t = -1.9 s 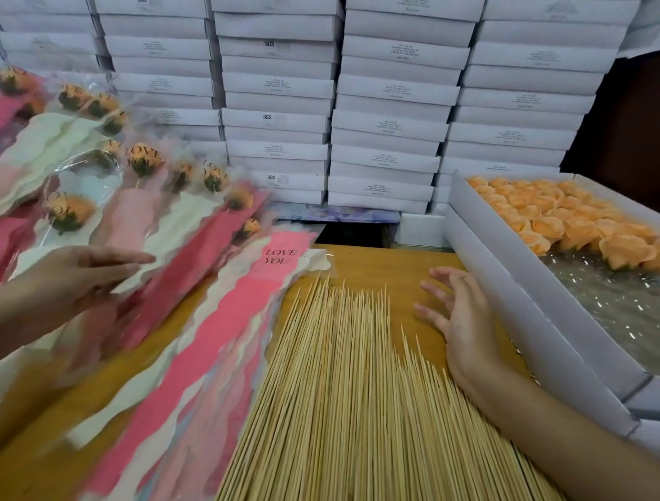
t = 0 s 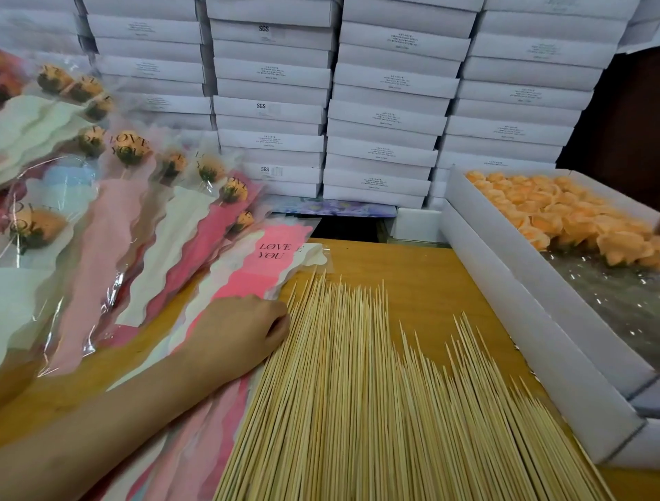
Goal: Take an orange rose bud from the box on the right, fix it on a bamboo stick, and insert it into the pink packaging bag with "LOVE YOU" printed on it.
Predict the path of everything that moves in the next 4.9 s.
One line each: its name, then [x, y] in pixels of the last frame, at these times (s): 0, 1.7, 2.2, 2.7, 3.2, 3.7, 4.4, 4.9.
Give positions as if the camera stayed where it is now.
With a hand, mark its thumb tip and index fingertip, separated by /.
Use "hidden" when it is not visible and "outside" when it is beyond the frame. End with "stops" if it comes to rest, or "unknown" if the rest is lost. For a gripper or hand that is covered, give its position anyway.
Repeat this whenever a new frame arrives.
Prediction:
orange rose bud: hidden hidden hidden hidden [374, 315] [350, 330] [313, 287] [313, 288]

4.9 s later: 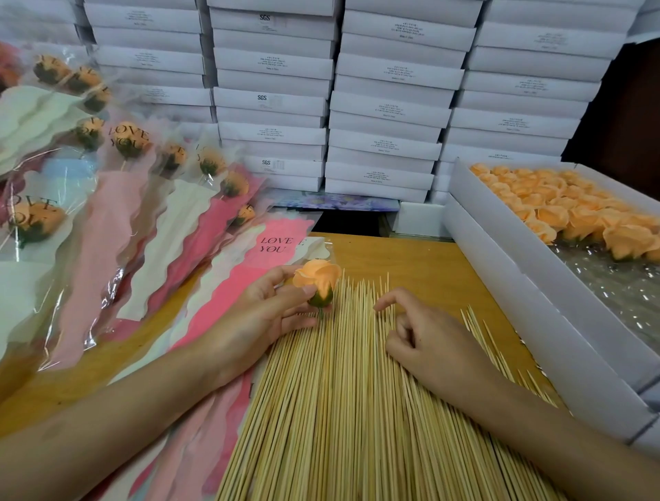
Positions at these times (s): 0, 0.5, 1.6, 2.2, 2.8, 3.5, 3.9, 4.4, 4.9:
orange rose bud: [317, 281] [317, 282] [319, 283] [321, 283] [321, 285] [329, 286] [343, 286] stops
bamboo stick: hidden hidden [412, 361] [429, 357] [411, 387] [411, 422] [398, 422] [395, 415] [396, 416]
left hand: [314, 291]/[320, 269] [313, 293]/[319, 269] [315, 294]/[320, 272] [316, 295]/[321, 273] [317, 297]/[323, 274] [322, 292]/[328, 269] [341, 298]/[351, 275] [333, 297]/[350, 279] [336, 300]/[349, 282]
right hand: [385, 328]/[371, 311] [381, 332]/[370, 312] [391, 313]/[387, 298] [408, 285]/[408, 275] [384, 329]/[372, 293] [362, 322]/[333, 363] [335, 358]/[312, 375] [335, 355]/[302, 361] [338, 352]/[302, 361]

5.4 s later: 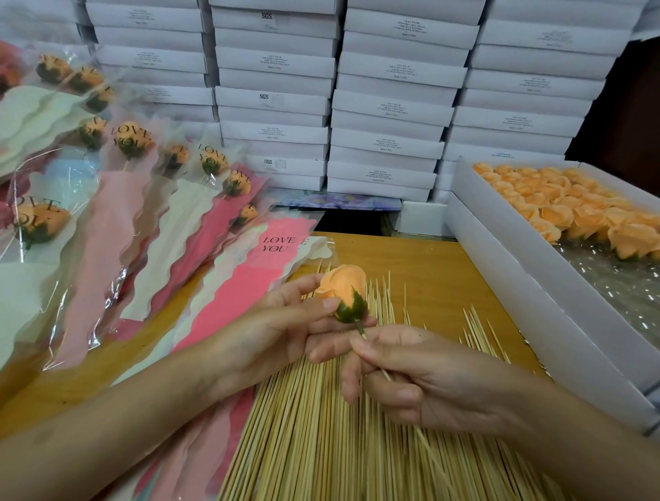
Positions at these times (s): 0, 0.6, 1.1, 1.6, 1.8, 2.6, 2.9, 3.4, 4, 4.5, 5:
orange rose bud: [344, 291] [257, 217] [382, 169] [423, 169] [421, 171] [417, 176] [416, 177] [433, 183] [413, 191] [458, 162] [621, 152]
bamboo stick: [410, 415] [368, 369] [410, 309] [420, 309] [419, 309] [418, 312] [418, 313] [426, 311] [418, 319] [426, 295] [468, 248]
pink LOVE YOU packaging bag: [207, 326] [207, 326] [207, 326] [207, 326] [207, 326] [205, 335] [233, 358] [269, 405] [301, 438] [286, 438] [272, 448]
left hand: [341, 305]/[359, 287] [254, 218]/[262, 222] [246, 264]/[235, 252] [256, 282]/[236, 251] [253, 281]/[238, 256] [245, 268]/[261, 235] [258, 278]/[283, 251] [310, 345]/[340, 308] [331, 343]/[363, 319] [325, 307]/[319, 303] [329, 311]/[334, 292]
right hand: [346, 338]/[311, 356] [342, 356]/[323, 395] [393, 281]/[366, 293] [404, 280]/[384, 290] [404, 282]/[383, 292] [404, 283]/[382, 295] [405, 283]/[383, 295] [414, 280]/[393, 290] [399, 285]/[385, 303] [411, 265]/[393, 258] [452, 241]/[437, 233]

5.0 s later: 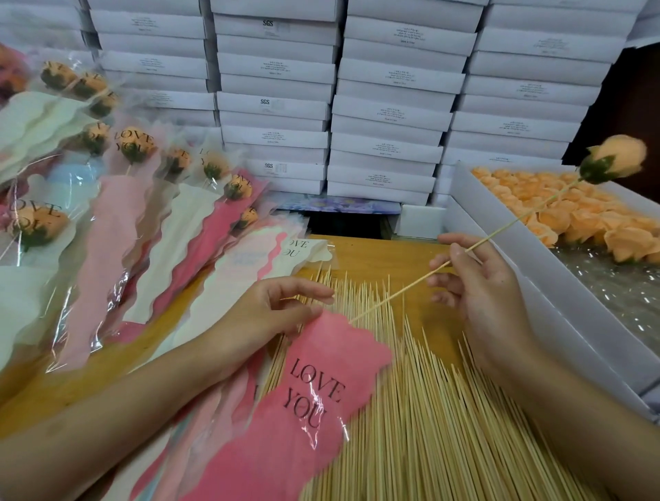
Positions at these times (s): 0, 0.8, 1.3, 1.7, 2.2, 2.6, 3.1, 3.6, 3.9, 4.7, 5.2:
orange rose bud: [614, 158] [585, 182] [476, 195] [443, 208] [469, 208] [463, 195] [460, 224] [414, 244] [407, 250] [412, 268] [391, 281]
bamboo stick: [466, 251] [444, 261] [391, 304] [364, 338] [380, 310] [369, 317] [360, 339] [330, 368] [327, 370] [322, 373] [314, 381]
pink LOVE YOU packaging bag: [274, 446] [286, 456] [288, 461] [278, 457] [287, 448] [289, 449] [289, 445] [288, 444] [289, 443] [273, 443] [270, 444]
left hand: [330, 313]/[335, 295] [320, 303]/[318, 306] [325, 304]/[321, 306] [323, 301]/[321, 303] [343, 345]/[354, 327] [347, 363]/[354, 342] [351, 362]/[338, 348] [342, 358]/[344, 334] [341, 349]/[354, 325] [342, 356]/[337, 348] [342, 354]/[344, 345]
right hand: [450, 244]/[436, 237] [439, 254]/[420, 255] [392, 287]/[378, 284] [371, 308]/[360, 305] [387, 291]/[378, 270] [394, 280]/[383, 256] [431, 263]/[430, 234] [407, 280]/[378, 271] [403, 287]/[367, 283] [422, 274]/[417, 252] [399, 287]/[395, 269]

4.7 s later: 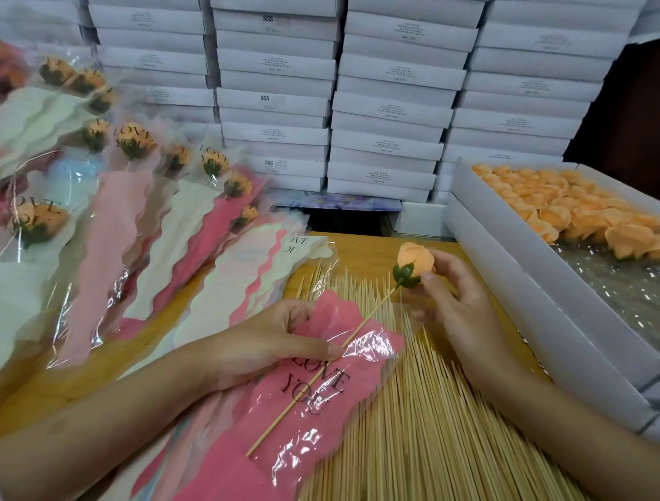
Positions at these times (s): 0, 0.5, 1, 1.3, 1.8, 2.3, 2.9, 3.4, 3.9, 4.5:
orange rose bud: [412, 264] [392, 278] [381, 288] [383, 282] [360, 309] [363, 307] [362, 323] [354, 331] [348, 344] [338, 359]
bamboo stick: [323, 370] [314, 377] [308, 381] [307, 373] [287, 400] [290, 398] [295, 415] [282, 414] [274, 417] [284, 415]
pink LOVE YOU packaging bag: [273, 439] [271, 439] [271, 440] [269, 437] [271, 435] [272, 431] [282, 433] [268, 432] [256, 433] [257, 435]
left hand: [342, 352]/[338, 345] [343, 351]/[345, 341] [347, 342]/[361, 319] [348, 336]/[357, 324] [344, 342]/[353, 330] [330, 295]/[352, 297] [335, 300]/[329, 329] [330, 310]/[351, 328] [333, 309]/[348, 331] [347, 318]/[360, 327]
right hand: [422, 270]/[417, 249] [400, 283]/[396, 265] [399, 281]/[387, 275] [390, 294]/[389, 270] [372, 313]/[371, 292] [381, 302]/[386, 302] [388, 289]/[394, 298] [377, 302]/[378, 302] [366, 321]/[383, 321] [376, 308]/[392, 314]

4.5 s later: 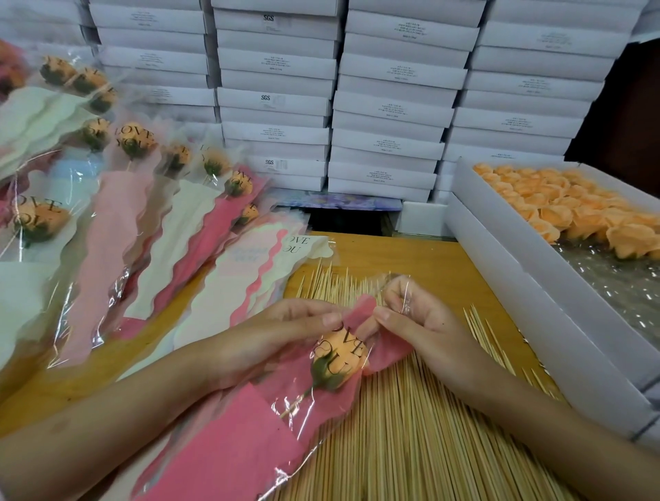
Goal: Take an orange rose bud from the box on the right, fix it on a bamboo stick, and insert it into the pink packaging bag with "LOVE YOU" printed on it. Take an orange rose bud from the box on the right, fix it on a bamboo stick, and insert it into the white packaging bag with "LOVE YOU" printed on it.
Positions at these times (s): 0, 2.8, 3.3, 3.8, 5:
orange rose bud: [338, 358] hidden hidden [55, 146] [55, 146]
bamboo stick: [285, 414] hidden hidden hidden [35, 178]
pink LOVE YOU packaging bag: [258, 434] hidden hidden [27, 202] [27, 202]
right hand: [377, 308]/[393, 313] [461, 266]/[441, 265] [452, 267]/[432, 269] [446, 272]/[427, 272] [406, 267]/[391, 277]

